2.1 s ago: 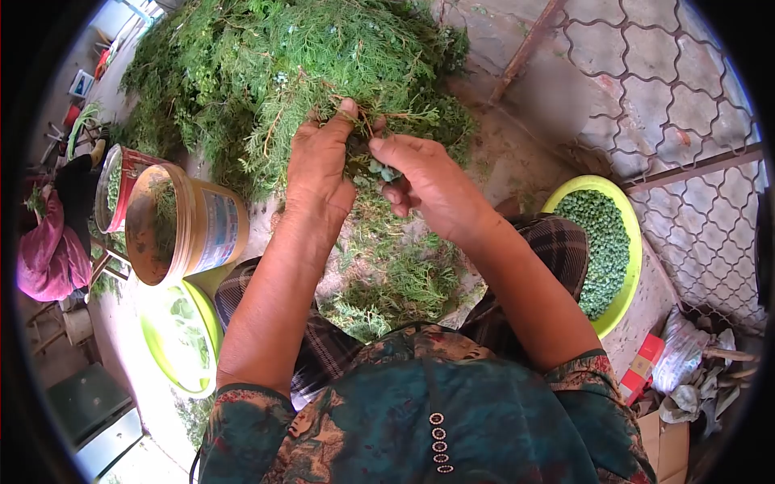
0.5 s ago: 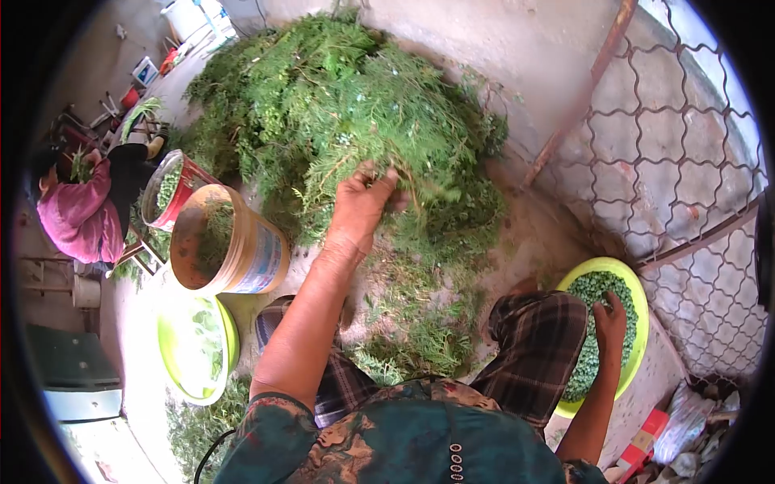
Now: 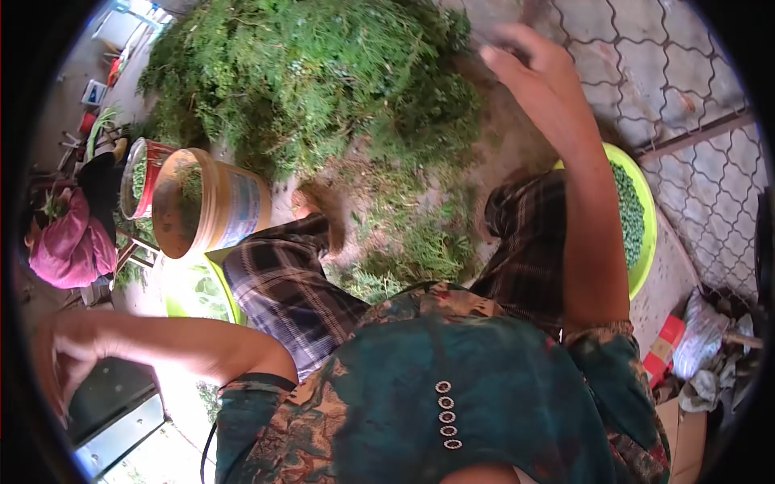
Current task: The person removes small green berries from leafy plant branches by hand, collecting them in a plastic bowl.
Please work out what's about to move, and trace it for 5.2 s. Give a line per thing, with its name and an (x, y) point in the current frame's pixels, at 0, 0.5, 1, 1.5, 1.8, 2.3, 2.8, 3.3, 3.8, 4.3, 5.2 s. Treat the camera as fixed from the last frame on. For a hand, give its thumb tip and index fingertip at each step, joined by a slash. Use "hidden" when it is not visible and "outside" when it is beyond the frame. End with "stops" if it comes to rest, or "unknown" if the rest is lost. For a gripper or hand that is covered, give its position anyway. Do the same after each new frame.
right hand: (494, 51)/(498, 38) (472, 88)/(481, 79) (492, 174)/(477, 155) (490, 184)/(472, 160) (486, 186)/(466, 162) (474, 175)/(457, 158) (482, 179)/(455, 162) (479, 181)/(453, 162) (485, 193)/(464, 176) (491, 199)/(470, 176) (512, 211)/(492, 173)

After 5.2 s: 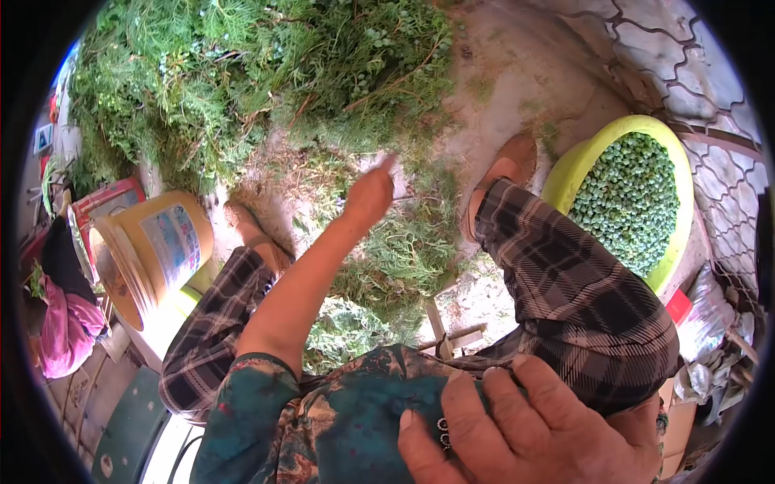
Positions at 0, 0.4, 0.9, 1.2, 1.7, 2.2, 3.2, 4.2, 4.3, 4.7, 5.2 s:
cypress branch with green berries: (402, 77) (402, 77) (402, 77) (404, 63) outside (87, 104) (173, 173) (161, 248) (163, 230) (149, 253) (149, 255)
left hand: (385, 184)/(392, 152) (404, 201)/(421, 182) (567, 145)/(563, 120) (388, 89)/(397, 73) outside unknown
right hand: (469, 434)/(429, 414) (493, 442)/(451, 417) (496, 457)/(485, 444) (506, 458)/(496, 444) (471, 451)/(448, 436) unknown

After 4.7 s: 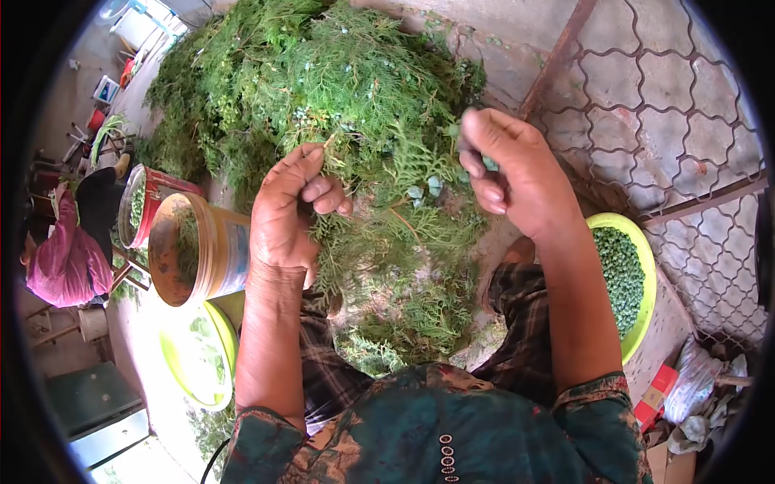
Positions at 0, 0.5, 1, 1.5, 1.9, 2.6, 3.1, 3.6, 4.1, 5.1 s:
cypress branch with green berries: (387, 200) (382, 202) (401, 205) (389, 180) (385, 181) (350, 180) (393, 190) (395, 205) (447, 244) (454, 261)
left hand: (311, 148)/(328, 153) (307, 155)/(310, 162) (407, 222)/(397, 200) (385, 195)/(379, 185) (385, 199)/(385, 189) (317, 156)/(333, 160) (395, 212)/(387, 217) (405, 223)/(412, 204) (419, 249)/(429, 242) (439, 274)/(439, 246)
right hand: (479, 114)/(468, 143) (424, 189)/(417, 150) (423, 173)/(425, 165) (418, 177)/(420, 184) (397, 192)/(398, 195) (677, 224)/(677, 217) (538, 197)/(558, 143) (421, 199)/(434, 152) (551, 193)/(545, 185) (464, 266)/(476, 238)

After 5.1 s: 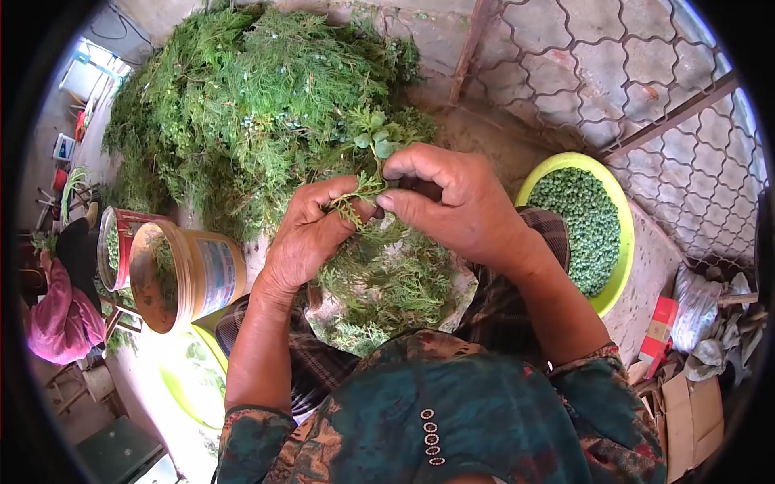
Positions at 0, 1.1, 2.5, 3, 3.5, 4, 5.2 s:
cypress branch with green berries: (369, 188) (391, 223) (430, 217) (406, 248) (404, 220) (329, 198) (327, 213)
left hand: (375, 216)/(374, 194) (391, 258)/(391, 237) (399, 237)/(396, 224) (390, 251)/(390, 248) (380, 231)/(370, 207) (298, 165)/(332, 176) (301, 159)/(328, 149)
right hand: (393, 201)/(399, 173) (410, 228)/(398, 153) (557, 174)/(543, 164) (514, 204)/(511, 193) (451, 206)/(447, 202) (572, 170)/(573, 157) (362, 213)/(368, 196)

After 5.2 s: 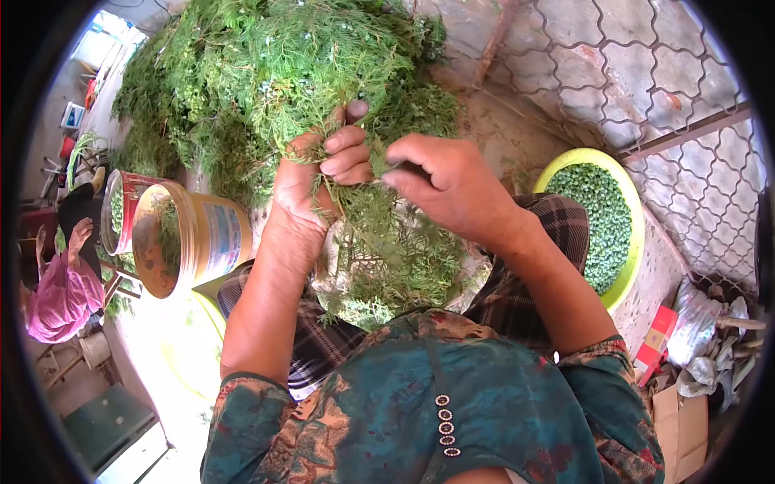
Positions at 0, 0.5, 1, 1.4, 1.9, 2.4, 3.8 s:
cypress branch with green berries: (351, 175) (341, 184) (387, 144) (357, 133) (350, 175) (339, 168) (321, 148)
left hand: (329, 116)/(359, 109) (299, 115)/(317, 110) (409, 153)/(402, 138) (374, 130)/(360, 117) (318, 111)/(331, 113) (297, 120)/(307, 115) (269, 106)/(271, 108)
right hand: (391, 177)/(398, 161) (418, 162)/(410, 180) (436, 126)/(399, 151) (421, 145)/(412, 152) (401, 168)/(396, 166) (370, 185)/(371, 192) (375, 289)/(380, 220)

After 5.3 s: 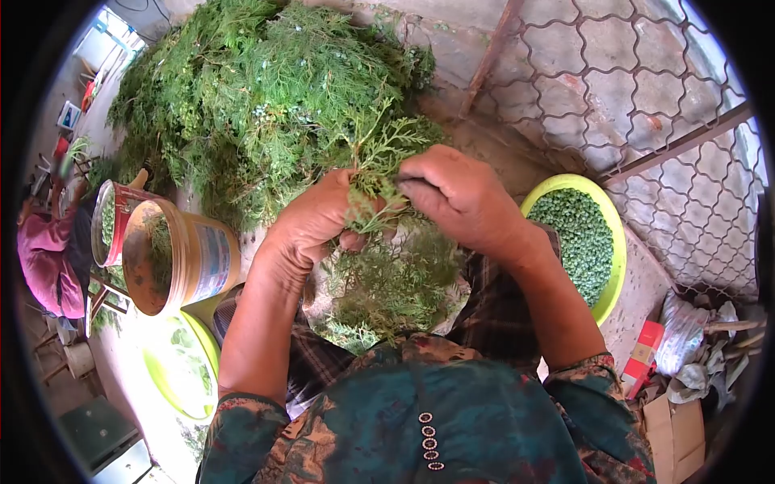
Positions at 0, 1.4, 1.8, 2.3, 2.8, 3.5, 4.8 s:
cypress branch with green berries: (378, 191) (333, 193) (312, 199) (297, 212) (359, 173) (385, 154) (359, 156)
left hand: (402, 207)/(395, 201) (335, 185)/(346, 166) (321, 192)/(317, 180) (261, 162)/(295, 161) (281, 147)/(279, 136) (383, 202)/(390, 168) (339, 149)/(345, 154)
right hand: (413, 190)/(410, 175) (382, 192)/(378, 181) (485, 109)/(478, 101) (570, 205)/(580, 176) (407, 200)/(404, 199) (412, 105)/(403, 123) (391, 116)/(385, 145)

